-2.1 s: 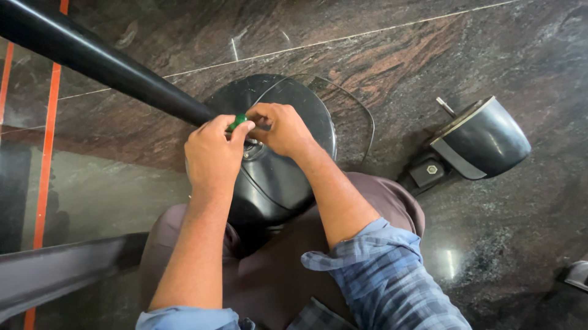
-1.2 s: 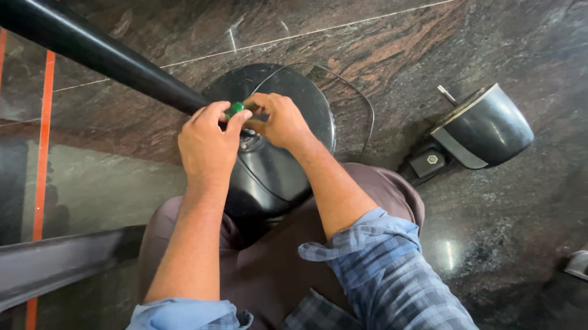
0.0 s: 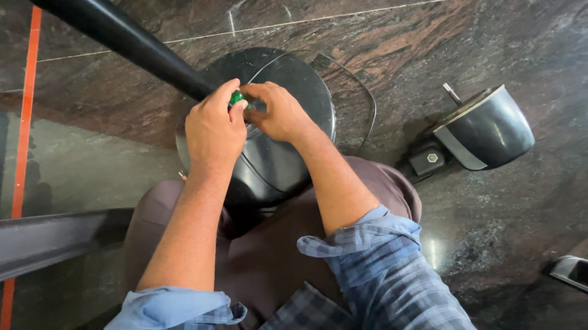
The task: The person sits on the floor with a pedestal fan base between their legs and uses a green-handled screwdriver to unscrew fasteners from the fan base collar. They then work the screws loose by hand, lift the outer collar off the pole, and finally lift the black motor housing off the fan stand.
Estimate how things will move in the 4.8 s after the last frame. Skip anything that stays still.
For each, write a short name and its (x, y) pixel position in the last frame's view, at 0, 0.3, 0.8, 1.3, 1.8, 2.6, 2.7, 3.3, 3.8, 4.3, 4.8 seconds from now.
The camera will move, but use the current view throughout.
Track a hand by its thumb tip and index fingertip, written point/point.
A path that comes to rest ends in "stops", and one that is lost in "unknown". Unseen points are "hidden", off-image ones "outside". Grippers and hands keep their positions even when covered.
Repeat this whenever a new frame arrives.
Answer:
green-handled screwdriver: (238, 99) (241, 99) (246, 98) (224, 114) (214, 107) (234, 96) (242, 94) (249, 101) (257, 102) (264, 100) hidden
left hand: (244, 101)/(237, 81) (263, 91)/(253, 79) (246, 97)/(246, 79) (232, 112)/(221, 102) (226, 104)/(209, 90) (236, 95)/(231, 76) (246, 93)/(242, 72) (260, 100)/(246, 86) (260, 102)/(256, 85) (280, 94)/(259, 95) (288, 103)/(280, 97)
right hand: (247, 115)/(243, 94) (256, 106)/(257, 87) (250, 112)/(246, 88) (233, 128)/(233, 106) (228, 117)/(224, 99) (241, 108)/(239, 86) (249, 106)/(247, 83) (260, 115)/(252, 92) (259, 112)/(263, 93) (273, 115)/(263, 93) (282, 118)/(280, 100)

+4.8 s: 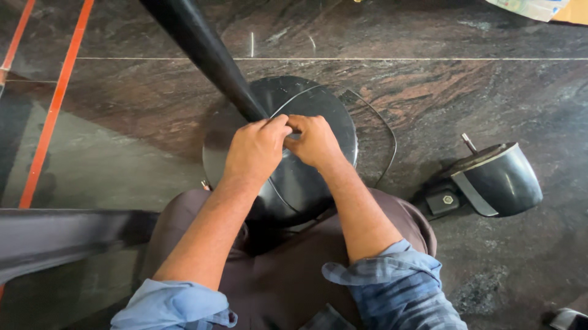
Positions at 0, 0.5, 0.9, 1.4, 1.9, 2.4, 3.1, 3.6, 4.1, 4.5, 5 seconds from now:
green-handled screwdriver: hidden hidden hidden hidden hidden hidden (336, 114) (324, 143) (315, 154) (317, 150) (348, 134)
left hand: (289, 128)/(284, 122) (298, 117)/(281, 126) (296, 125)/(298, 119) (311, 112)/(299, 116) (310, 112)/(302, 121) (305, 126)/(303, 126) (287, 152)/(280, 149) (296, 160)/(291, 157) (294, 160)/(291, 161) (290, 160)/(288, 159) (277, 167)/(279, 159)
right hand: (283, 138)/(284, 124) (292, 131)/(286, 114) (301, 127)/(302, 113) (303, 125)/(301, 111) (303, 126)/(303, 108) (304, 133)/(304, 115) (330, 108)/(335, 100) (317, 145)/(323, 143) (313, 153)/(310, 143) (311, 151)/(314, 140) (338, 128)/(340, 124)

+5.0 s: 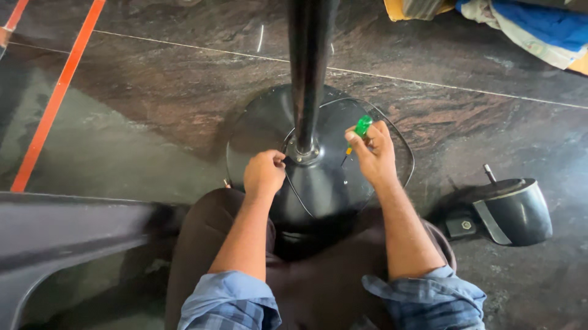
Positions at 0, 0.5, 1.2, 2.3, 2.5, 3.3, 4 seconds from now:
green-handled screwdriver: (355, 140) (346, 153) (348, 137) (338, 130) (335, 127) (341, 121) (382, 109)
black fan stand with pole and round base: (304, 149) (304, 149) (304, 149) (304, 149) (304, 149) (279, 105) (343, 88)
left hand: (282, 163)/(283, 155) (296, 165)/(293, 156) (297, 164)/(298, 154) (293, 158)/(294, 145) (291, 155)/(291, 141) (328, 52)/(347, 30) (452, 18)/(445, 7)
right hand: (346, 134)/(348, 129) (358, 158)/(356, 145) (361, 143)/(352, 132) (352, 133)/(343, 124) (350, 129)/(340, 121) (357, 125)/(343, 117) (399, 118)/(389, 104)

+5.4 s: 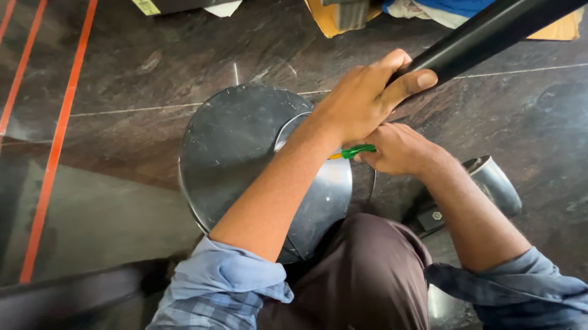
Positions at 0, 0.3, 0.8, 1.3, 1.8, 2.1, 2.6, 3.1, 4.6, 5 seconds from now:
green-handled screwdriver: (343, 154) (335, 154) (323, 161) (318, 164) (329, 173) (328, 175) (315, 177) (319, 178) (349, 161) (372, 90)
black fan stand with pole and round base: (305, 158) (294, 159) (289, 164) (284, 167) (289, 180) (289, 183) (282, 186) (275, 189) (266, 174) (259, 169)
left hand: (430, 79)/(407, 66) (424, 95)/(409, 77) (343, 113)/(346, 93) (337, 118)/(350, 110) (345, 134)/(358, 115) (334, 155)/(345, 107) (319, 149)/(339, 118) (321, 159)/(338, 124) (309, 143)/(313, 120) (298, 132)/(303, 115)
right hand: (363, 160)/(349, 146) (354, 160)/(343, 145) (330, 169)/(326, 157) (335, 171)/(332, 163) (338, 184)/(336, 173) (341, 185)/(337, 171) (327, 179)/(334, 172) (332, 185)/(321, 167) (327, 171)/(327, 154) (325, 93)/(347, 58)

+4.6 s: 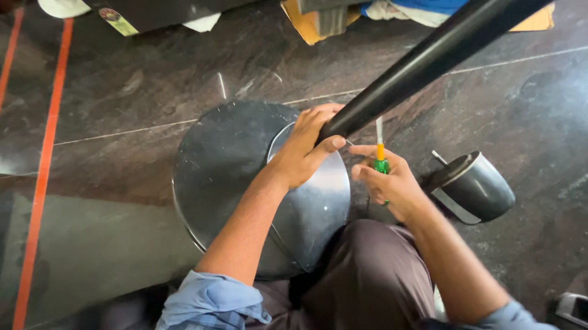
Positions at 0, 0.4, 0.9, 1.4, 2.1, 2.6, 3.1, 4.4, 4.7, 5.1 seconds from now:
green-handled screwdriver: (380, 156) (421, 72) (402, 82) (370, 87) (315, 121) (292, 144) (275, 136) (317, 150) (311, 154) (300, 161)
black fan stand with pole and round base: (294, 180) (287, 175) (289, 173) (282, 176) (271, 182) (263, 190) (266, 183) (278, 178) (278, 181) (278, 184)
left hand: (343, 140)/(342, 114) (328, 130)/(328, 110) (321, 133)/(318, 102) (308, 140)/(307, 111) (288, 161)/(287, 135) (280, 173)/(280, 144) (272, 165)/(273, 149) (270, 195)/(254, 163) (268, 190)/(261, 168) (271, 191)/(264, 167)
right hand: (358, 170)/(354, 150) (365, 80)/(386, 38) (343, 86)/(361, 60) (314, 97)/(329, 74) (267, 133)/(278, 99) (248, 154)/(256, 123) (239, 150)/(253, 117) (324, 159)/(328, 150) (320, 147)/(329, 130) (301, 161)/(302, 145)

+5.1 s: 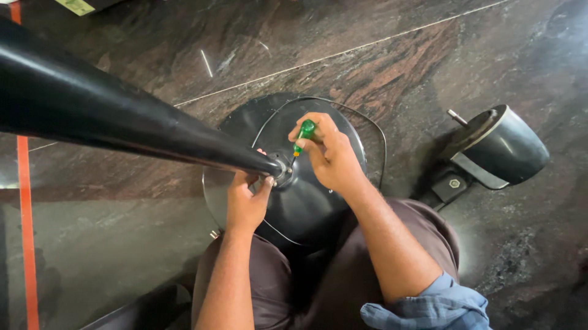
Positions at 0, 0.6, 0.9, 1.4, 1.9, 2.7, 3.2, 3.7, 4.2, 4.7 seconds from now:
green-handled screwdriver: (300, 143) (293, 153) (290, 154) (281, 163) hidden hidden (290, 179) (292, 172) (292, 171) hidden
black fan stand with pole and round base: (277, 170) (278, 175) (277, 175) (276, 179) (275, 181) (259, 186) (264, 180) (257, 182) (258, 178) (231, 187)
left hand: (270, 179)/(260, 153) (270, 182)/(265, 170) (270, 184)/(264, 170) (271, 186)/(263, 171) (272, 190)/(264, 169) (269, 189)/(261, 162) (264, 183)/(261, 156) (261, 185)/(260, 158) (258, 183)/(258, 157) (243, 189)/(238, 154)
right hand: (302, 142)/(300, 123) (294, 154)/(291, 138) (290, 160)/(286, 144) (286, 175)/(268, 156) (290, 172)/(282, 167) (300, 190)/(304, 188) (307, 179)/(310, 173) (299, 164)/(295, 161) (295, 166)/(290, 166) (292, 168)/(274, 174)

